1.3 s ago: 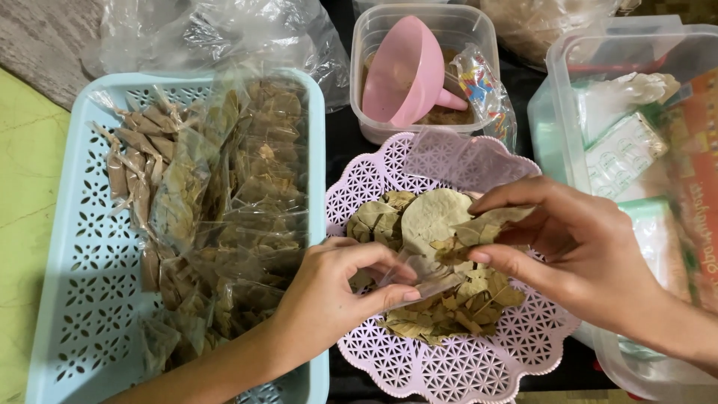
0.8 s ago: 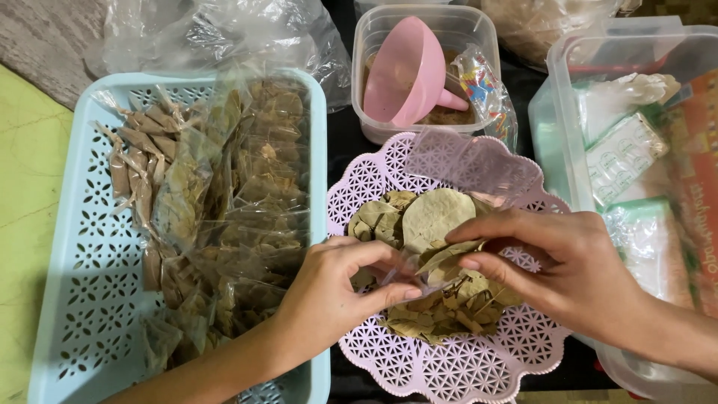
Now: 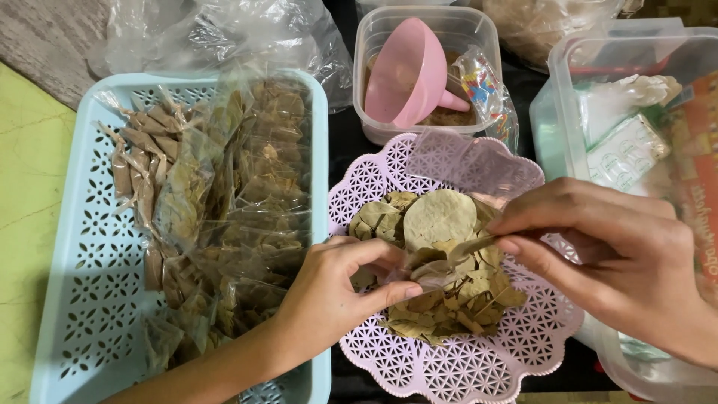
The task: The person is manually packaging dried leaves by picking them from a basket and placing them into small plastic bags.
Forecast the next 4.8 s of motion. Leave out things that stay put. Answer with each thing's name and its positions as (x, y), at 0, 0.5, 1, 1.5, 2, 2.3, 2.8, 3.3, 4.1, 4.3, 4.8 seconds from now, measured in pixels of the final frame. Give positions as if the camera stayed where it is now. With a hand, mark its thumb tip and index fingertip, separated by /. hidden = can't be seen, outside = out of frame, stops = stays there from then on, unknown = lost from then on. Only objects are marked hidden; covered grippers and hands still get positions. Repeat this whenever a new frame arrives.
bunch of dried leaves: (451, 255) (432, 264) (413, 254) hidden hidden hidden hidden hidden hidden hidden hidden
right hand: (500, 249)/(494, 232) (478, 260)/(452, 259) (451, 294)/(426, 265) (461, 286)/(431, 247) (451, 290)/(426, 246) (444, 286)/(426, 248) (439, 287)/(423, 243) (439, 287)/(422, 256) (494, 253)/(464, 257) (493, 313)/(475, 273) (474, 278)/(467, 261)

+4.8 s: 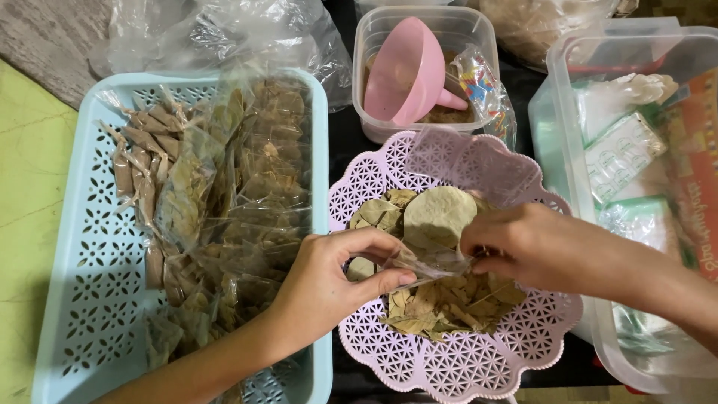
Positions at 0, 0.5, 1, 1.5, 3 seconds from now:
small clear plastic bag: (426, 265) (424, 267) (421, 269) (417, 264) (408, 275)
bunch of dried leaves: (476, 255) (484, 228) (455, 255) (435, 257) hidden
right hand: (474, 276)/(468, 259) (489, 248)/(496, 209) (464, 275)/(470, 240) (454, 254)/(459, 228) (475, 221)/(457, 212)

